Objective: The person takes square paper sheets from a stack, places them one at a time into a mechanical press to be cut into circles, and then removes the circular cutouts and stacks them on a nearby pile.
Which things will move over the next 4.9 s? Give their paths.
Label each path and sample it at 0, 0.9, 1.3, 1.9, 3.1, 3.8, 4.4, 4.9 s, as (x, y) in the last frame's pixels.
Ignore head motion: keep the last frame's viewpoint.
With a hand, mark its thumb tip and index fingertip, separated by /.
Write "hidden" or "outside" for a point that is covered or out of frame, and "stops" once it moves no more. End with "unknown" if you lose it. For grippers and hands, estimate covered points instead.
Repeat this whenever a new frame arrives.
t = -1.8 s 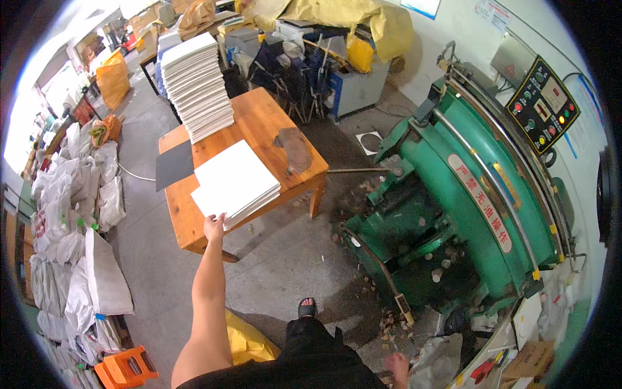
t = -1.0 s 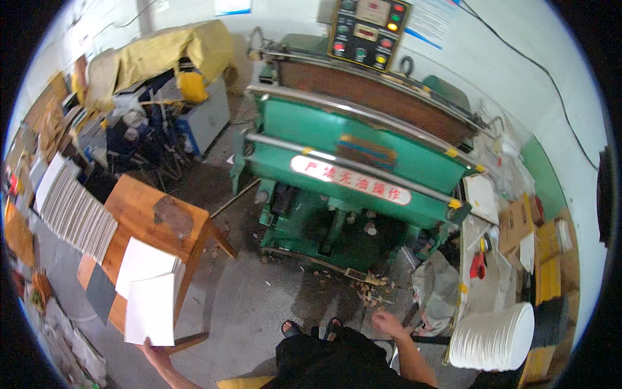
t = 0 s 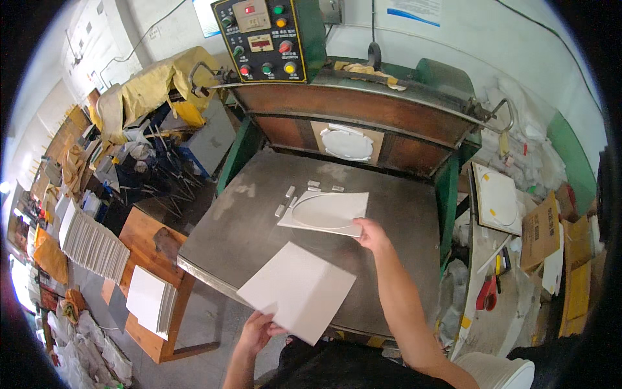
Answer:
white paper sheet: (326, 212) (419, 310) (401, 351) outside outside stops
white paper sheet: (297, 291) (319, 221) stops
white paper sheet: hidden hidden hidden hidden hidden (154, 314) (151, 327) (227, 303)
left hand: (271, 314)/(276, 306) (358, 238)/(355, 224) (376, 264)/(377, 261) (434, 370)/(444, 364) (366, 357)/(368, 348) (163, 331)/(162, 333) (147, 344)/(150, 339) (194, 324)/(199, 311)
right hand: (354, 220)/(353, 218) (431, 352)/(436, 342) outside/(412, 384) outside outside (355, 346)/(355, 348) (366, 370)/(367, 373) (359, 248)/(358, 244)

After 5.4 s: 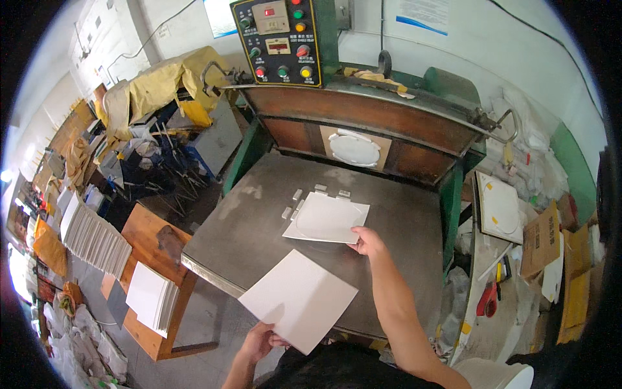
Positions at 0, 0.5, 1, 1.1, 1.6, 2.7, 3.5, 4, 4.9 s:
white paper sheet: (328, 219) (409, 258) (417, 305) (413, 307) (406, 343) outside hidden hidden outside
white paper sheet: (298, 300) (326, 225) (321, 224) (321, 224) (327, 214) stops
white paper sheet: hidden hidden hidden hidden hidden hidden (153, 314) (153, 311) (185, 290)
left hand: (272, 325)/(281, 318) (317, 248)/(321, 249) (357, 239)/(354, 224) (355, 238)/(353, 224) (381, 326)/(389, 320) (517, 383)/(513, 379) (175, 332)/(177, 334) (156, 330)/(157, 331) (169, 324)/(173, 314)
right hand: (351, 227)/(350, 225) (429, 293)/(427, 285) (427, 344)/(430, 336) (427, 349)/(429, 342) (406, 379)/(404, 373) outside (376, 369)/(375, 370) (358, 353)/(359, 354) (354, 258)/(352, 250)

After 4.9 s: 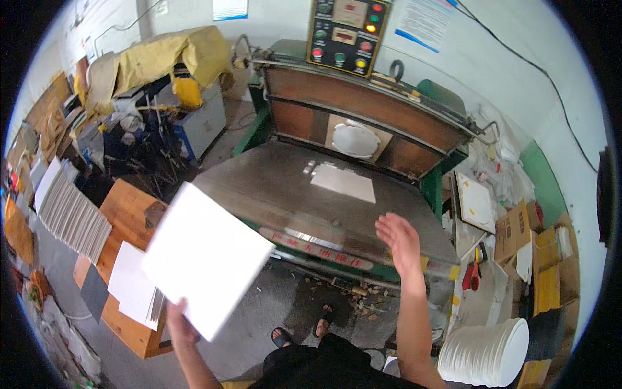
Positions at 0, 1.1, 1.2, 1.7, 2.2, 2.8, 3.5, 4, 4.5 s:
white paper sheet: (344, 183) (434, 240) (438, 259) (437, 297) (437, 327) (529, 350) (517, 350) stops
white paper sheet: (207, 259) (344, 203) (342, 204) (342, 203) (347, 196) stops
left hand: (183, 301)/(181, 290) (337, 228)/(338, 227) (346, 231)/(340, 225) (371, 223)/(370, 212) (413, 312)/(418, 307) (516, 331)/(516, 329) (436, 325)/(434, 324) (165, 325)/(165, 328) (168, 335)/(171, 335)
right hand: (393, 221)/(386, 217) (445, 273)/(443, 268) (448, 290)/(448, 283) (444, 337)/(446, 332) (426, 366)/(423, 361) outside (383, 385)/(382, 385) (379, 352)/(378, 353) (355, 340)/(354, 341)

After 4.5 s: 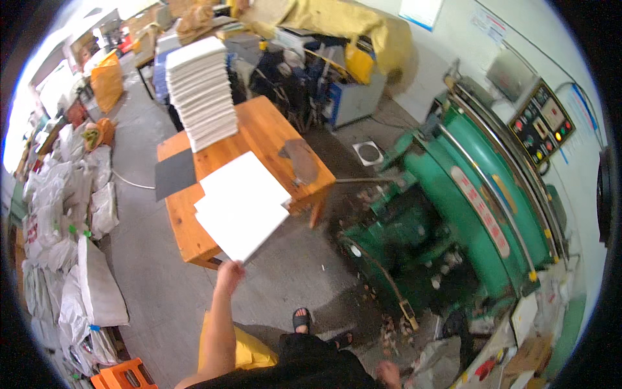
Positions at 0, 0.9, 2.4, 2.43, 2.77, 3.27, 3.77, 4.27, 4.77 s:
white paper sheet: (468, 243) (468, 243) (482, 341) (482, 343) (461, 356) (488, 379) hidden hidden hidden
white paper sheet: (242, 220) (421, 238) (455, 242) (455, 242) (459, 247) (459, 247) (459, 247) hidden hidden
left hand: (236, 258)/(239, 260) (386, 241)/(385, 228) (461, 273)/(466, 260) (462, 273)/(466, 260) (472, 300)/(467, 301) (486, 354)/(486, 354) unknown
right hand: (382, 360)/(379, 361) (475, 302)/(474, 295) (467, 374)/(469, 370) (466, 376)/(469, 373) (445, 388)/(446, 385) outside outside outside outside

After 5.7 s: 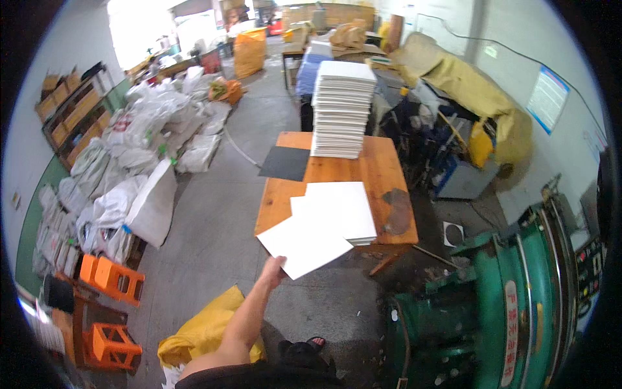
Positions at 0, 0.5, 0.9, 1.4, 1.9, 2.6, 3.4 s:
white paper sheet: hidden hidden (484, 345) (502, 369) outside outside outside
white paper sheet: (304, 243) (455, 295) (427, 373) (463, 361) (482, 350) stops
left hand: (287, 258)/(291, 256) (418, 295)/(416, 282) (403, 365)/(405, 360) (444, 368)/(444, 367) (463, 377)/(471, 367) outside outside
right hand: outside outside (482, 372)/(477, 373) outside outside outside outside

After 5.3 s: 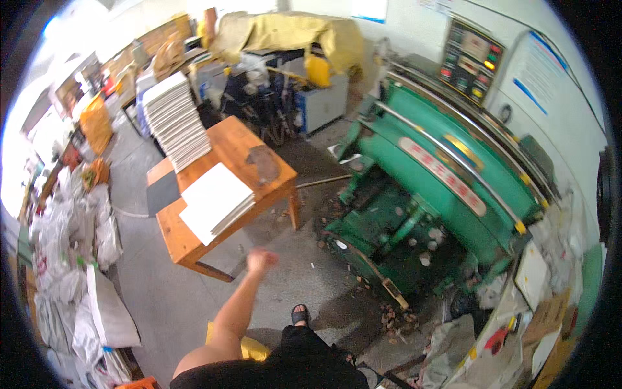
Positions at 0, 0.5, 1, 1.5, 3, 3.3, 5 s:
white paper sheet: (417, 199) (417, 199) (417, 199) (422, 195) (455, 309) (435, 339) hidden
white paper sheet: (211, 211) (200, 216) (201, 217) (399, 240) (423, 205) (423, 205) hidden
left hand: (271, 254)/(273, 254) (194, 236)/(195, 239) (183, 244)/(186, 238) (363, 257)/(366, 255) (441, 271)/(436, 280) (436, 305)/(436, 308) (264, 261)/(267, 261)
right hand: (376, 381)/(371, 382) (378, 334)/(377, 334) (445, 230)/(442, 229) (438, 211)/(435, 210) (431, 355)/(433, 351) (413, 374)/(413, 369) (384, 376)/(379, 377)

